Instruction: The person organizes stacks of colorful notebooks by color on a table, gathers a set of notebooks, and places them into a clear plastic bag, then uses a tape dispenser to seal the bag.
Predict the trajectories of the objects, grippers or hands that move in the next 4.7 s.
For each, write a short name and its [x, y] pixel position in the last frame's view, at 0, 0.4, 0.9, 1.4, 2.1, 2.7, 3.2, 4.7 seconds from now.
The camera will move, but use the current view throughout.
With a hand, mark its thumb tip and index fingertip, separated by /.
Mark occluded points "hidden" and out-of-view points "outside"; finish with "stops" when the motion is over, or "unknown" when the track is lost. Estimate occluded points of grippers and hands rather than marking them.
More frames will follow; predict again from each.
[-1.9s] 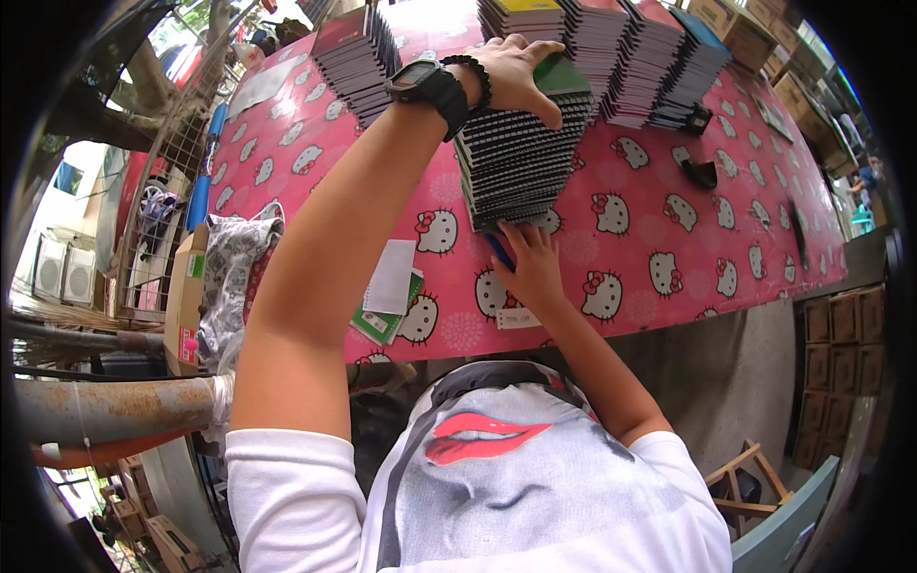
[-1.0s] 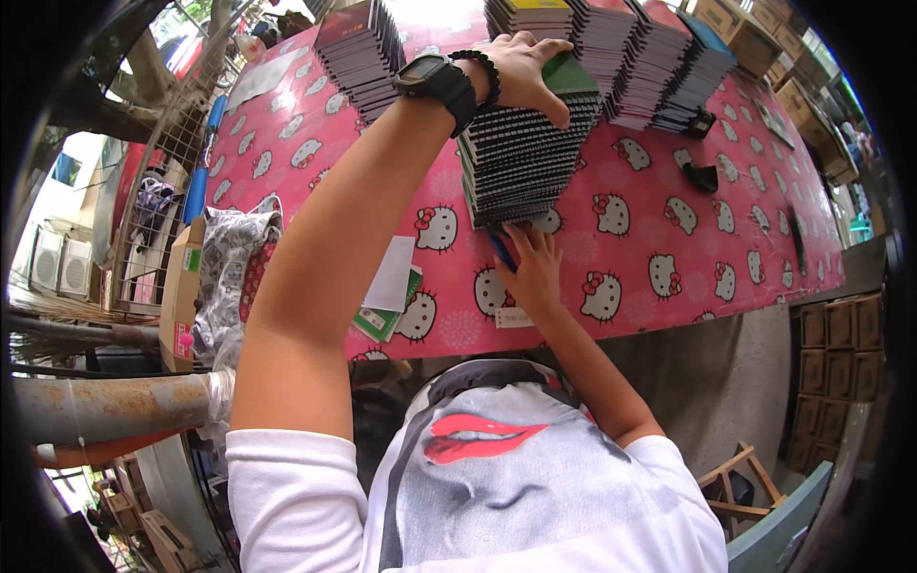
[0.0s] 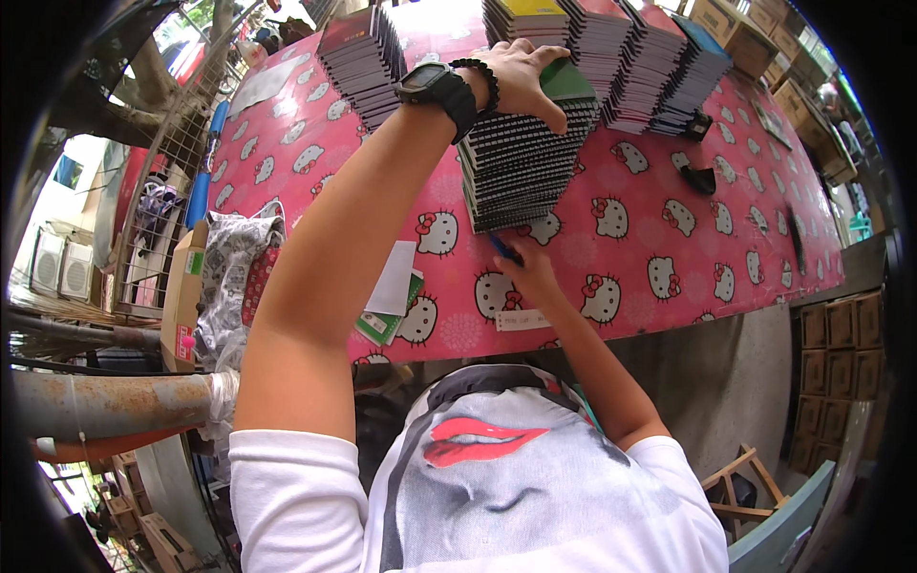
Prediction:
blue-handled pliers: [506, 251] [503, 261] [491, 257] [504, 262] [494, 256] [490, 256] [492, 252] [579, 298]
right hand: [499, 268]/[502, 246] [495, 267]/[500, 243] [494, 268]/[500, 235] [496, 264]/[499, 245] [492, 267]/[499, 237] [488, 270]/[497, 239] [489, 264]/[496, 237] [564, 194]/[548, 201]

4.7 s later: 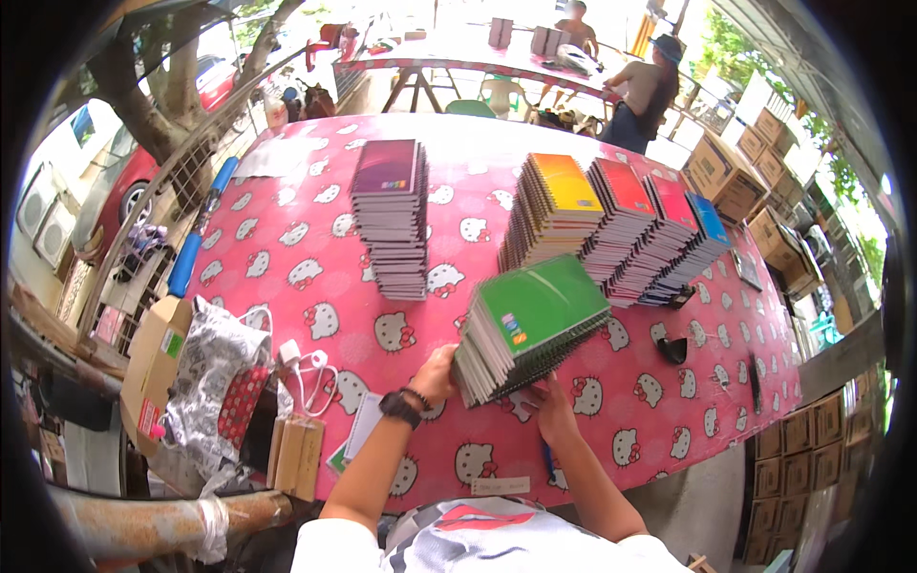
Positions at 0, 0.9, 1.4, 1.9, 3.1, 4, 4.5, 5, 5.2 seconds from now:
stack of green spiral notebooks: [527, 327] [484, 222] [491, 214] stops
stack of purple spiral notebooks: [391, 215] [391, 215] [391, 215] [390, 214] [424, 217] stops
blue-handled pliers: [549, 461] [549, 461] [549, 461] [553, 451] [358, 401] [329, 408] stops
black tape dispenser: [681, 297] [681, 297] [681, 297] [681, 297] [681, 297] [681, 297] [681, 297] [685, 271] [678, 293]
left hand: [464, 385]/[463, 348] [459, 327]/[447, 295] [435, 303]/[429, 287] [370, 262]/[383, 255] [378, 437]/[354, 415] [421, 438]/[414, 418] [621, 433]/[623, 421] [621, 424]/[618, 418] [626, 425]/[621, 417]
right hand: [553, 373]/[535, 371] [498, 319]/[499, 299] [516, 368]/[522, 336] [539, 464]/[547, 432] [346, 396]/[350, 373] [582, 447]/[580, 445] [697, 400]/[697, 393] [664, 296]/[680, 280] [671, 317]/[691, 295]

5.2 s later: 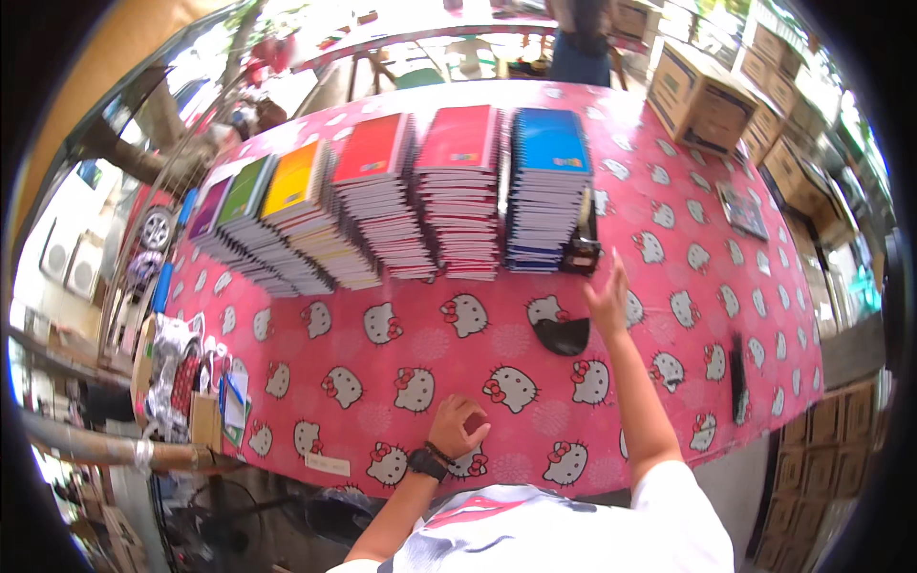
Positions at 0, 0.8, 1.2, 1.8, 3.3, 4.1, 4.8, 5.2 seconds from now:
black curved pad: [562, 335] [279, 367] [261, 367] stops
bundle of assorted spiral notebooks: hidden hidden [221, 203] [205, 340] [355, 400] [350, 407] [358, 408] [382, 412]
yellow spiral notebooks: hidden [273, 188] [273, 188] [273, 188] [304, 178] [352, 408] [362, 411] [385, 415]
red spiral notebooks: hidden [347, 156] [347, 156] [347, 156] [347, 156] [347, 156] [357, 161] [326, 234]
left hand: [486, 427]/[479, 416] [283, 370]/[266, 357] [249, 369]/[226, 350] [220, 344]/[209, 322] [347, 391]/[347, 385] [340, 382]/[355, 384] [352, 394]/[345, 382] [361, 385]/[367, 383]
right hand: [573, 286]/[605, 253] [262, 319]/[238, 299] [221, 230]/[220, 211] [193, 321]/[183, 311] [333, 206]/[324, 188] [355, 372]/[363, 367] [385, 189]/[386, 170] [379, 232]/[391, 224]

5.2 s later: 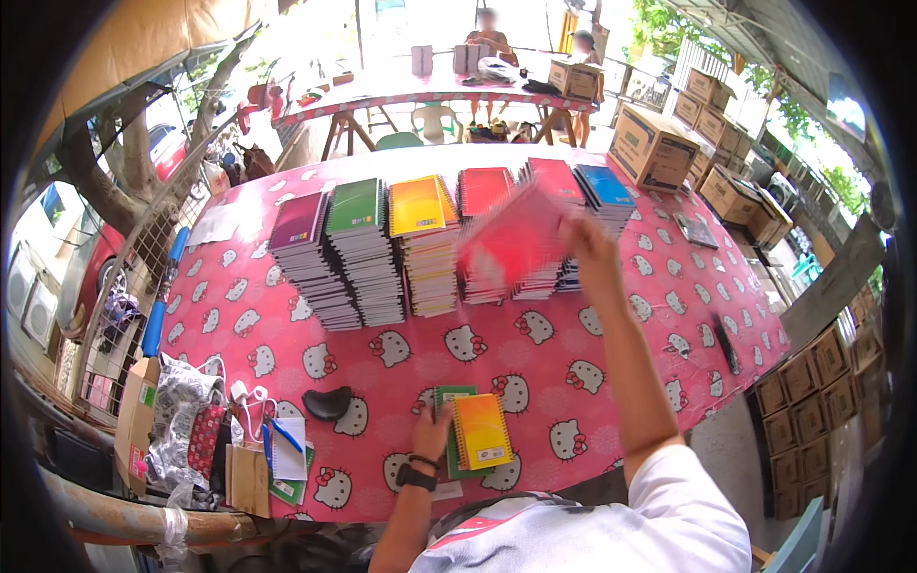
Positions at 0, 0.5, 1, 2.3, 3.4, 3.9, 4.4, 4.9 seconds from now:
black tape dispenser: [618, 270] [618, 270] [618, 270] [618, 270] [618, 270] [618, 270] [609, 247] [695, 281]
bundle of assorted spiral notebooks: [471, 433] [487, 435] [491, 443] [513, 432] [617, 391] [620, 378] [607, 358] [638, 310]
red spiral notebooks: [513, 236] [496, 438] [498, 441] hidden hidden hidden hidden hidden
pink spiral notebooks: [556, 179] [556, 179] [566, 231] [511, 466] hidden hidden hidden hidden
left hand: [452, 408]/[446, 411] [480, 429]/[449, 411] [478, 431]/[451, 415] [512, 429]/[482, 410] [604, 417]/[594, 383] [605, 402]/[593, 374] [605, 375]/[593, 371] [640, 321]/[626, 324]
right hand: [558, 237]/[557, 235] [572, 212]/[579, 191] [602, 235]/[597, 235] [537, 440]/[547, 413] [623, 415]/[621, 370] [634, 389]/[627, 353] [602, 281]/[618, 269] [697, 306]/[710, 298]

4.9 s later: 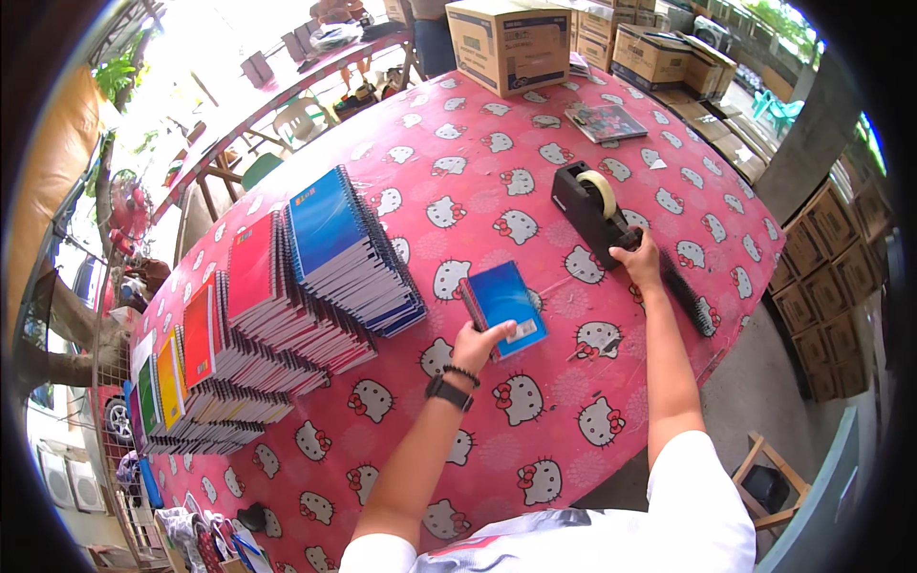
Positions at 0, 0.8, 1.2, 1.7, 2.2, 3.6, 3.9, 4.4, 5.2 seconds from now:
bundle of assorted spiral notebooks: [503, 309] [571, 246] [562, 247] [579, 243] [571, 237] [571, 239] [558, 248] [558, 260] [558, 260]
left hand: [511, 325]/[501, 322] [584, 247]/[560, 269] [566, 243]/[534, 252] [470, 386]/[493, 385] [368, 501]/[367, 494] [377, 499]/[370, 494] [380, 499]/[373, 494] [392, 493]/[387, 485] [322, 541]/[322, 535]
right hand: [612, 249]/[630, 227] [598, 315]/[603, 298] [599, 311]/[606, 294] [598, 298]/[612, 285] [569, 271]/[605, 254] [561, 279]/[613, 244] [553, 292]/[605, 258] [470, 316]/[466, 307] [160, 432]/[158, 428]

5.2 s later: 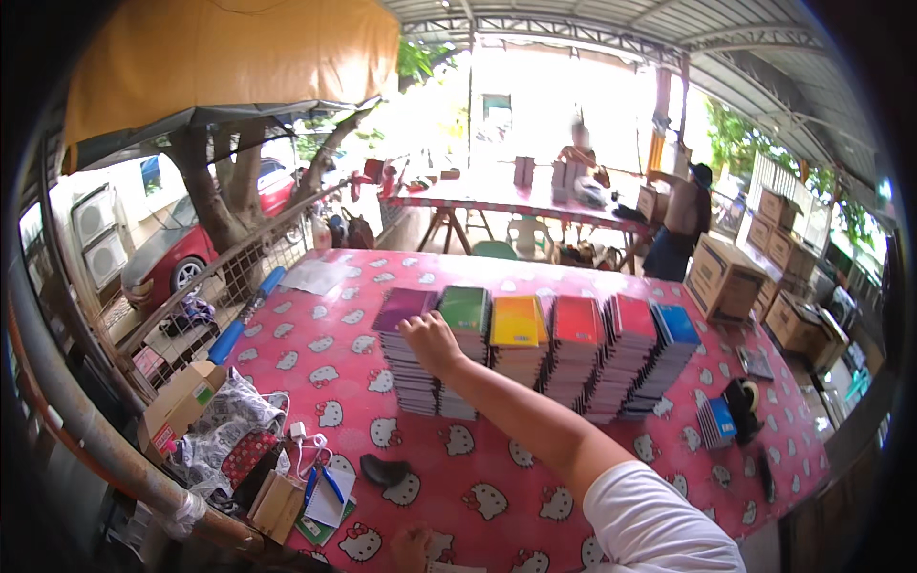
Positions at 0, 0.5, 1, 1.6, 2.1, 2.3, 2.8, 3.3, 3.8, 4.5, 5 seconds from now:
purple spiral notebooks: [405, 309] [410, 308] [448, 504] [426, 524] [472, 533] [475, 522] [475, 530] [479, 529] [459, 507] stops
green spiral notebook: hidden hidden [494, 498] [472, 501] [482, 516] [462, 494] [464, 504] [469, 503] stops
green spiral notebook: [461, 308] [461, 308] [461, 308] [461, 308] [461, 308] [461, 308] [446, 345] [470, 308] [480, 520] stops
yellow spiral notebooks: [516, 321] [516, 321] [516, 321] [516, 321] [516, 321] [516, 321] [516, 321] [516, 321] [516, 321] [517, 423] [538, 350]
left hand: [432, 534]/[434, 530] [433, 512]/[433, 505] [444, 510]/[439, 496] [418, 525]/[417, 519] [450, 511]/[462, 507] [463, 511]/[462, 502] stops
right hand: [410, 332]/[409, 328] [419, 322]/[412, 321] [452, 466]/[441, 454] [485, 507]/[488, 477] [468, 519]/[445, 508] [464, 479]/[447, 464] [474, 352]/[469, 340] [474, 328]/[473, 320] [480, 465]/[473, 445] [540, 391]/[534, 391] [568, 357]/[566, 353]

